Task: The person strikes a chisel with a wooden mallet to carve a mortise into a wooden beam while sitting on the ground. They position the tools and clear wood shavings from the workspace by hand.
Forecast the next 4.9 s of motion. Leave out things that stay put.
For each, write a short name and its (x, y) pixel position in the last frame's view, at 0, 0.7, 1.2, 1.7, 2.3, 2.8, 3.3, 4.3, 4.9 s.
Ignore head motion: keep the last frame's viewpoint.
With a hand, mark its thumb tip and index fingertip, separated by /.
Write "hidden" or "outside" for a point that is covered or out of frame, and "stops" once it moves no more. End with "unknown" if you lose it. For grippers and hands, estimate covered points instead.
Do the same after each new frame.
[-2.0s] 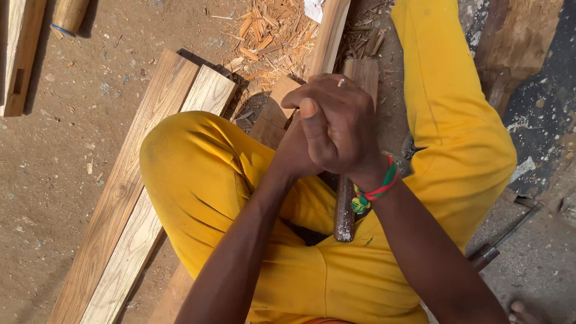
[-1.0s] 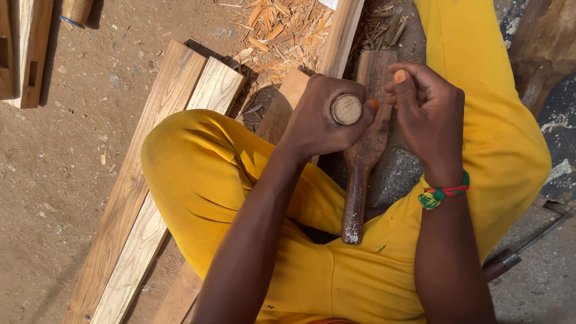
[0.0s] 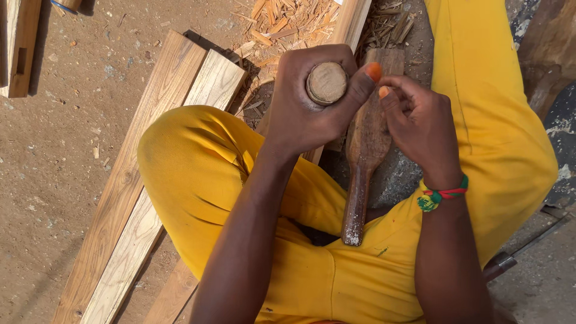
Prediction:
wide chisel with wooden handle: (327, 85) (304, 63) (333, 53) (281, 85) (277, 88) (274, 87) (277, 88) (287, 95) hidden
dark wooden paddle mallet: (369, 142) (369, 142) (369, 142) (369, 142) (362, 136) (359, 137) (358, 136) (239, 147) (239, 147)
left hand: (374, 68)/(351, 90) (322, 34)/(316, 46) (360, 56)/(327, 42) (312, 62)/(301, 94) (311, 64)/(295, 90) (309, 65)/(292, 90) (312, 67)/(296, 89) (318, 76)/(306, 95) (264, 80)/(282, 59)
right hand: (382, 89)/(382, 84) (392, 81)/(393, 70) (395, 95)/(412, 77) (371, 125)/(402, 102) (337, 160)/(397, 111) (337, 160)/(395, 113) (345, 156)/(400, 117) (381, 94)/(382, 90) (180, 57)/(219, 65)

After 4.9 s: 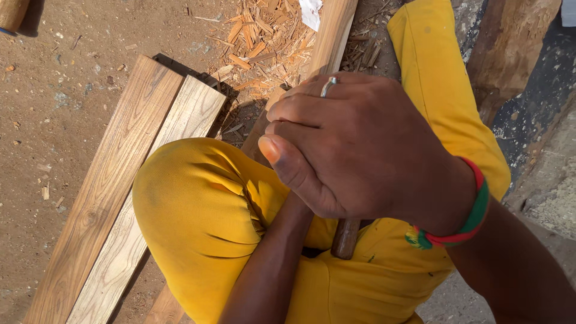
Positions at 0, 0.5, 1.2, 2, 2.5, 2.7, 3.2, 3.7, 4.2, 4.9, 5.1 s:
wide chisel with wooden handle: hidden hidden (350, 144) hidden hidden hidden (399, 140) (350, 124) (332, 122) (312, 148) (315, 151)
left hand: (294, 128)/(313, 109) (307, 128)/(331, 110) (363, 122)/(368, 111) (331, 117)/(362, 104) (357, 140)/(352, 110) (366, 135)/(356, 98) (439, 134)/(413, 141) (398, 114)/(370, 125) (369, 101)/(351, 131) (345, 120)/(337, 146) (345, 126)/(337, 148)
right hand: (270, 141)/(289, 137) (279, 155)/(312, 157) (318, 138)/(339, 143) (333, 130)/(349, 138) (374, 130)/(369, 139) (319, 130)/(331, 137) (544, 133)/(468, 117) (378, 110)/(375, 111) (376, 105)/(373, 104) (372, 105)/(369, 101) (373, 107)/(369, 101)

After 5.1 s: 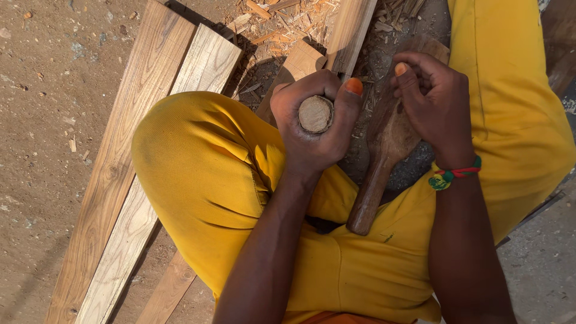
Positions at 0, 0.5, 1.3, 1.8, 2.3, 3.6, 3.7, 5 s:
wide chisel with wooden handle: (315, 114) (313, 118) hidden hidden hidden hidden hidden (289, 117)
left hand: (352, 84)/(342, 111) (351, 89)/(341, 115) (360, 101)/(348, 120) (353, 113)/(344, 127) (355, 116)/(346, 128) (370, 137)/(364, 139) (369, 134)/(364, 136) (330, 86)/(324, 116)
right hand: (397, 66)/(394, 60) (395, 72)/(394, 63) (310, 156)/(319, 118) (257, 140)/(266, 93) (278, 147)/(286, 108) (252, 126)/(318, 145) (235, 138)/(304, 145) (560, 114)/(443, 115)

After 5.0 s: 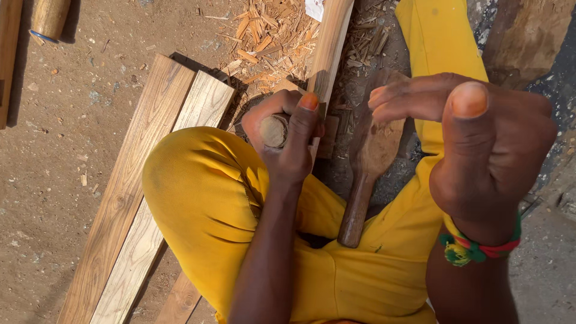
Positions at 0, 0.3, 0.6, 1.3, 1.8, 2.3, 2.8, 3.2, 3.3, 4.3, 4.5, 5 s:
wide chisel with wooden handle: (277, 130) (309, 119) (313, 127) hidden hidden (375, 140) (319, 117) (314, 126) (308, 123) (305, 130) (312, 133) hidden
left hand: (309, 103)/(307, 128) (343, 94)/(330, 114) (345, 109)/(334, 124) (362, 130)/(347, 118) (356, 133)/(341, 107) (411, 138)/(387, 137) (351, 102)/(337, 120) (345, 110)/(338, 125) (339, 109)/(329, 128) (340, 115)/(328, 132) (348, 115)/(332, 135) (351, 123)/(342, 132)
right hand: (452, 108)/(394, 118) (413, 115)/(384, 127) (387, 113)/(361, 118) (259, 128)/(284, 124) (291, 114)/(305, 126) (444, 63)/(405, 70) (377, 69)/(364, 80) (379, 63)/(366, 72) (383, 64)/(369, 71) (382, 70)/(371, 77) (371, 63)/(366, 66) (297, 148)/(299, 110)

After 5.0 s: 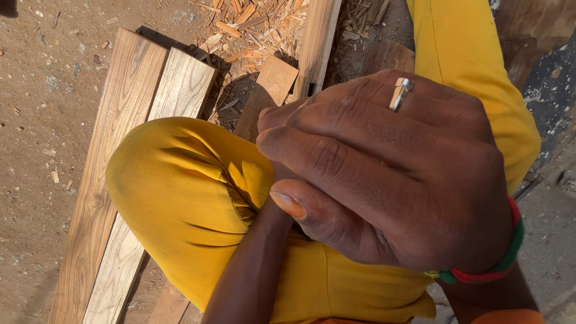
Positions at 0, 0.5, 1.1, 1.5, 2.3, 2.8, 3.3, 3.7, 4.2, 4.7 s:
wide chisel with wooden handle: hidden hidden hidden hidden hidden (285, 137) (311, 113) (302, 128) (292, 144) hidden
left hand: (345, 129)/(336, 138) (308, 141)/(322, 144) (285, 137)/(312, 135) (272, 125)/(294, 116) (377, 142)/(363, 124) (341, 98)/(319, 133) (350, 95)/(335, 118) (340, 114)/(329, 93) (265, 109)/(294, 90) (268, 115)/(299, 100)
right hand: (277, 190)/(279, 137) (259, 168)/(302, 173) (237, 153)/(266, 146) (254, 161)/(286, 157) (340, 131)/(320, 118) (457, 51)/(409, 63) (455, 88)/(403, 82) (241, 162)/(252, 96) (219, 191)/(234, 119) (248, 144)/(284, 129)

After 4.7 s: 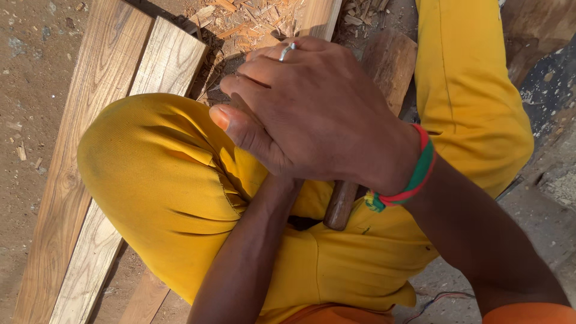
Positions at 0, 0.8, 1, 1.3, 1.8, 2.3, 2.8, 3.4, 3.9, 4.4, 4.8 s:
wide chisel with wooden handle: hidden hidden hidden hidden hidden hidden (414, 170) (432, 150) (426, 162) (277, 102) (297, 108)
left hand: (272, 98)/(307, 83) (276, 100)/(309, 90) (269, 90)/(309, 79) (336, 115)/(345, 81) (286, 103)/(322, 76) (277, 108)/(317, 92) (452, 235)/(446, 226) (446, 224)/(466, 217) (457, 214)/(476, 213) (326, 69)/(302, 104) (337, 66)/(323, 102)
right hand: (250, 127)/(288, 114) (262, 114)/(266, 83) (272, 120)/(300, 121) (303, 158)/(302, 118) (265, 114)/(272, 90) (237, 121)/(257, 111) (486, 63)/(448, 71) (454, 116)/(414, 110) (449, 133)/(423, 116) (422, 113)/(403, 100) (461, 76)/(432, 66)

